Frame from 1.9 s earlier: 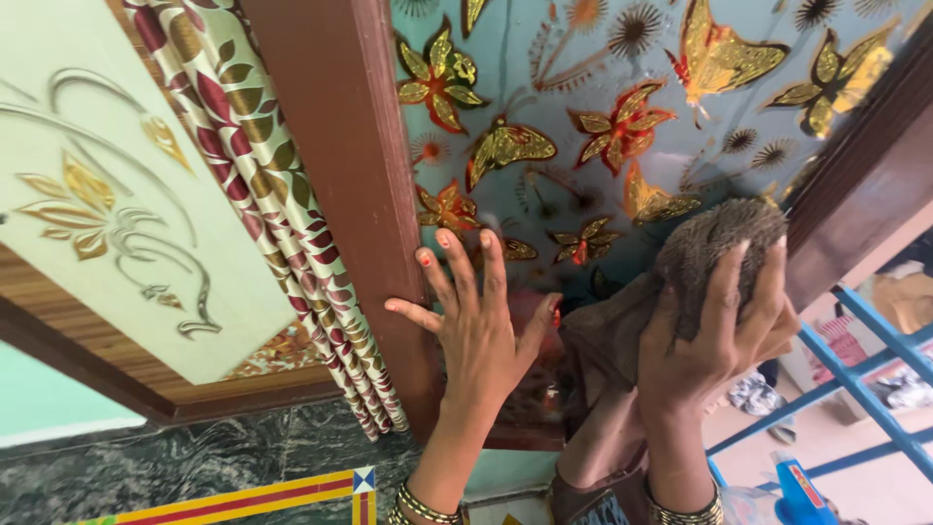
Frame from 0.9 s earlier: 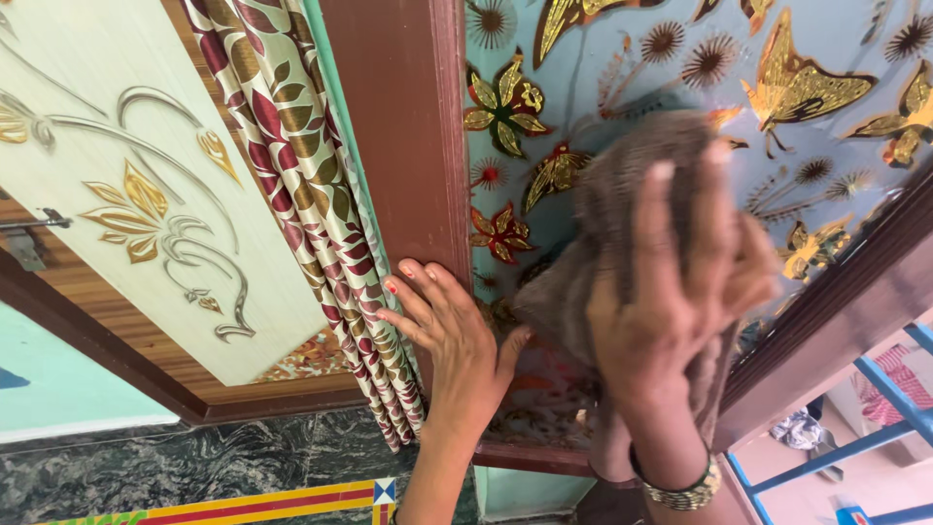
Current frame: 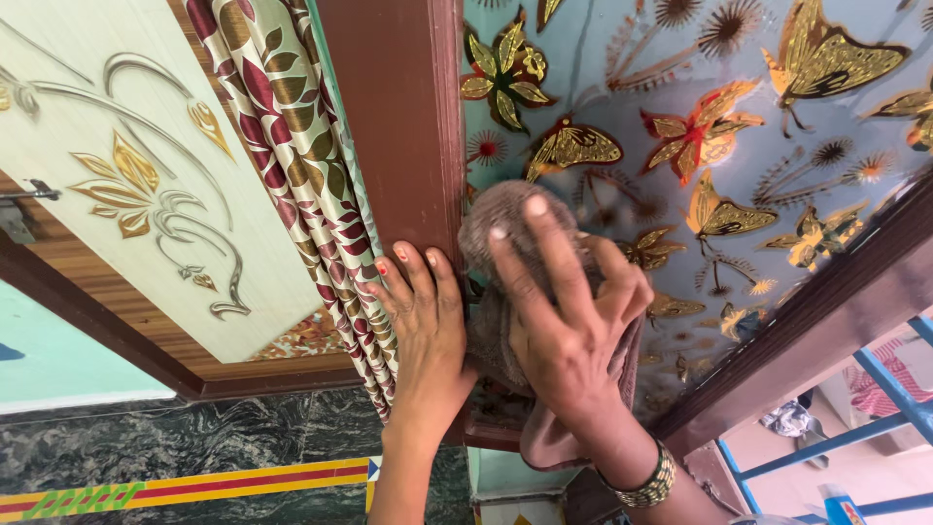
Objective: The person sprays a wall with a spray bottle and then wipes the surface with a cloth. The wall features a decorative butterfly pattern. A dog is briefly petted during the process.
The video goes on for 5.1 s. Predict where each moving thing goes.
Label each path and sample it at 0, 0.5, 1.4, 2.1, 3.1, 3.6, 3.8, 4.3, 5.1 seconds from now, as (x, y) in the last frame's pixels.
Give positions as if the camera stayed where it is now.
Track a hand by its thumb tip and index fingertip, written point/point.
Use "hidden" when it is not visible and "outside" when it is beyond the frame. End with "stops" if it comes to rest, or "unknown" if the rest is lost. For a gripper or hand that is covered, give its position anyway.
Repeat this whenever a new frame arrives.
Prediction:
brown cleaning cloth: (542, 299) (540, 376) (623, 326) (553, 291) (664, 224) (569, 311) (575, 258) (533, 317) (606, 291)
left hand: (471, 356)/(433, 253) (447, 313)/(431, 246) (439, 332)/(426, 241) (477, 312)/(422, 243) (525, 331)/(474, 256) (491, 351)/(454, 256) (513, 353)/(453, 257) (520, 341)/(432, 265) (518, 341)/(443, 257)
right hand: (531, 281)/(500, 237) (516, 375)/(486, 341) (625, 294)/(635, 274) (547, 290)/(540, 232) (663, 194)/(719, 104) (571, 295)/(547, 247) (566, 235)/(564, 185) (515, 295)/(485, 254) (623, 241)/(628, 200)

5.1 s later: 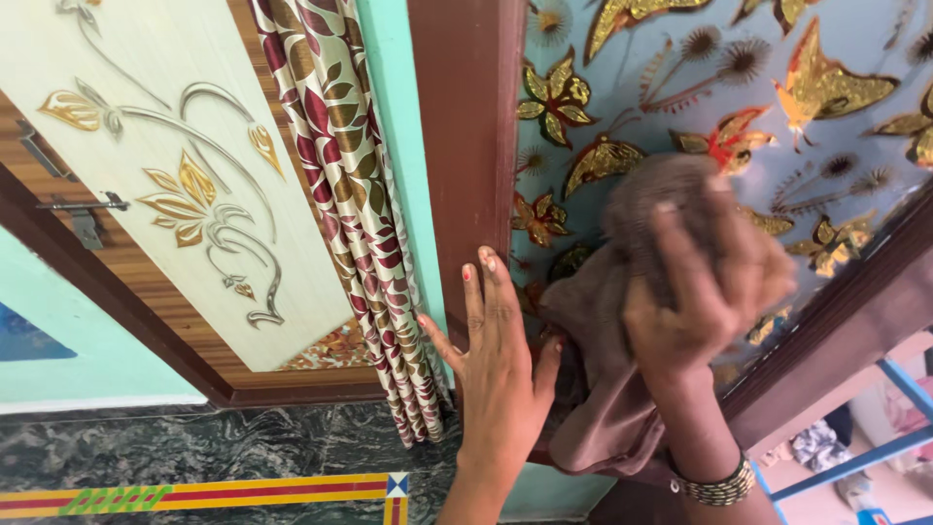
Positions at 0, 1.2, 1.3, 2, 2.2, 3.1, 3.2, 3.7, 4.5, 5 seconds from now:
brown cleaning cloth: (641, 292) (710, 272) (674, 291) (733, 275) (765, 250) (786, 110) (827, 93) (814, 100) (696, 85) (693, 184)
left hand: (556, 343)/(490, 262) (571, 321)/(505, 256) (573, 321)/(504, 255) (584, 331)/(527, 249) (624, 314)/(545, 236) (735, 257)/(663, 98) (734, 263)/(670, 100) (742, 237)/(678, 86) (693, 188)/(563, 44) (569, 191)/(515, 85)
right hand: (655, 246)/(661, 207) (723, 237)/(761, 195) (675, 255)/(686, 212) (739, 266)/(788, 211) (782, 227)/(848, 150) (771, 94)/outside (804, 67)/outside (794, 51)/outside (601, 4)/outside (631, 139)/(599, 103)

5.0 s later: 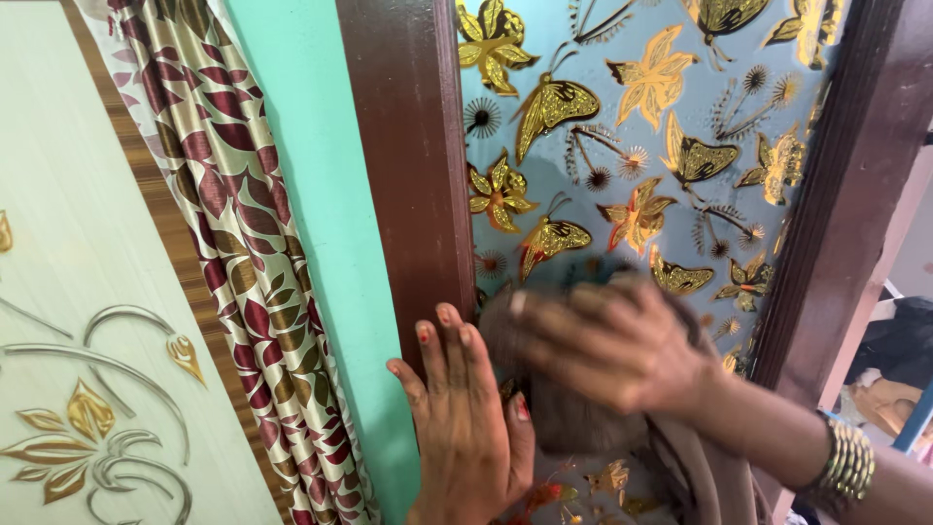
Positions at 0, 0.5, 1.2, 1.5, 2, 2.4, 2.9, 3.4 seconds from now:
brown cleaning cloth: (605, 386) (612, 244) (667, 423) (687, 352) (594, 233) (551, 386) (548, 331) (634, 223)
left hand: (514, 399)/(458, 331) (461, 375)/(435, 325) (469, 347)/(469, 289) (482, 346)/(465, 293) (481, 359)/(456, 303) (459, 438)/(387, 353) (500, 447)/(430, 327) (694, 301)/(577, 138)
right hand: (551, 354)/(523, 337) (602, 182)/(614, 108) (663, 413)/(693, 372) (700, 310)/(740, 269) (576, 176)/(592, 101) (491, 374)/(481, 335) (494, 272)/(486, 221) (635, 128)/(660, 57)

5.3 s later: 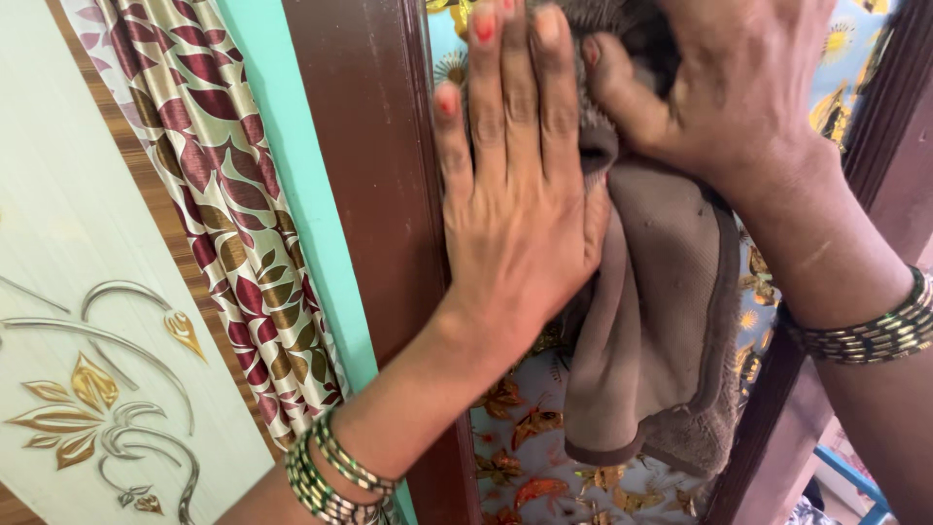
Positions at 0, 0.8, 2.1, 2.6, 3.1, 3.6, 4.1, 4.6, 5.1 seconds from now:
brown cleaning cloth: hidden (566, 290) (692, 250) (687, 243) (662, 215) (618, 297) (598, 302) (566, 247) (565, 216)
left hand: (601, 171)/(539, 39) (586, 334)/(487, 253) (648, 296)/(686, 151) (612, 318)/(599, 137) (496, 195)/(445, 113) (481, 195)/(453, 122) (492, 212)/(455, 128) (483, 214)/(446, 129) (479, 220)/(447, 130)

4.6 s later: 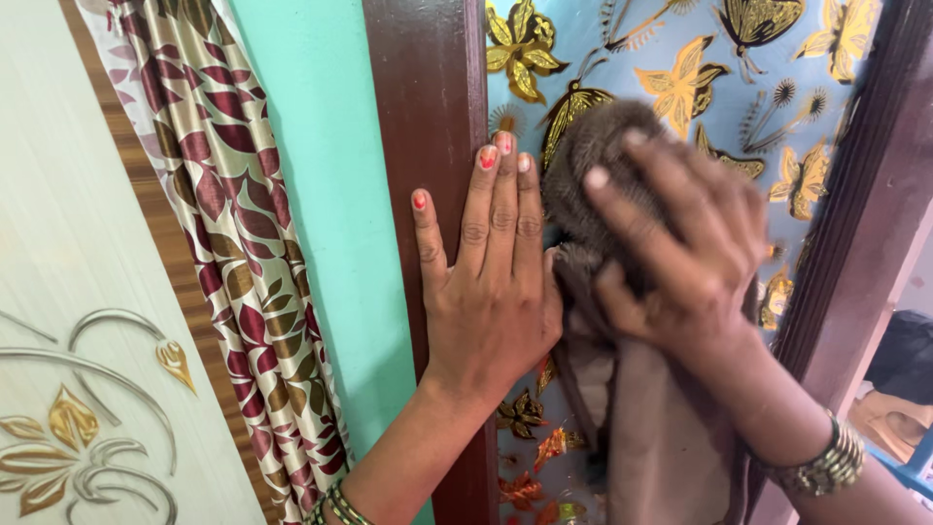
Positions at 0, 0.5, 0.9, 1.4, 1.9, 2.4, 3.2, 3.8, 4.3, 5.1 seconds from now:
brown cleaning cloth: (641, 284) (647, 254) (672, 335) (666, 286) (643, 409) (617, 365) (612, 449) (673, 461) (647, 444) (616, 474)
left hand: (545, 247)/(517, 159) (542, 253)/(520, 160) (511, 244)/(519, 164) (483, 229)/(502, 173) (501, 229)/(509, 177) (493, 231)/(506, 178) (503, 244)/(504, 188) (503, 261)/(477, 197) (497, 278)/(463, 221) (492, 317)/(474, 265)
right hand: (617, 248)/(613, 175) (619, 206)/(603, 127) (616, 308)/(581, 252) (576, 268)/(632, 121) (573, 377)/(548, 328) (572, 315)/(560, 258) (579, 403)/(574, 352) (664, 418)/(676, 362) (630, 400)/(645, 348) (579, 437)/(585, 383)

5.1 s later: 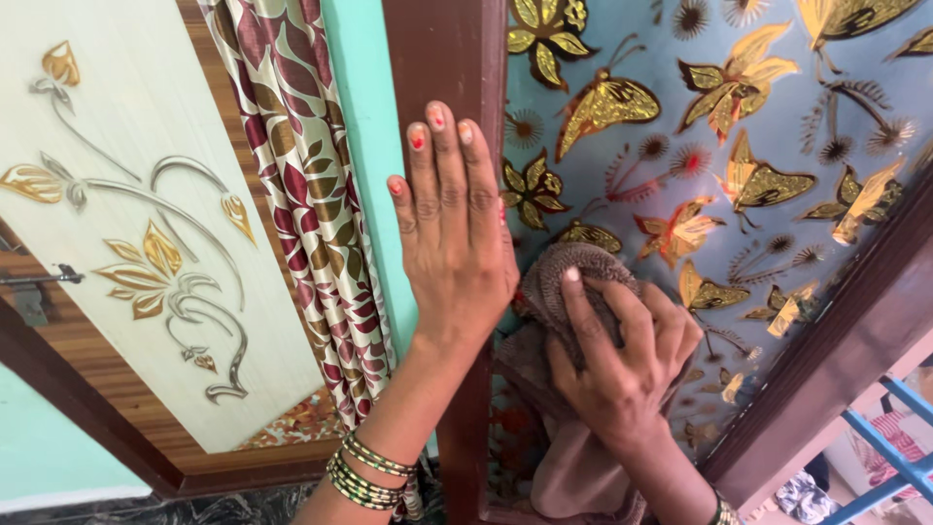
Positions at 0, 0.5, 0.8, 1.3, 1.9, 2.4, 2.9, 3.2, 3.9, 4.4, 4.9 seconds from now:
brown cleaning cloth: (583, 365) (562, 341) (550, 377) (561, 377) (575, 392) (559, 399) (582, 359) (606, 351) (637, 325) (709, 247) (705, 368)
left hand: (479, 192)/(460, 128) (509, 224)/(497, 156) (512, 223)/(502, 160) (516, 222)/(511, 165) (520, 234)/(505, 176) (524, 237)/(509, 177) (513, 237)/(491, 185) (483, 239)/(465, 193) (507, 268)/(504, 219) (506, 270)/(501, 224) (498, 269)/(495, 227)
right hand: (558, 328)/(568, 273) (546, 308)/(569, 257) (535, 348)/(556, 303) (544, 347)/(565, 299) (551, 360)/(551, 310) (534, 376)/(539, 326) (574, 329)/(593, 276) (606, 302)/(638, 258) (613, 264)/(643, 226) (712, 191)/(781, 128) (714, 333)/(775, 278)

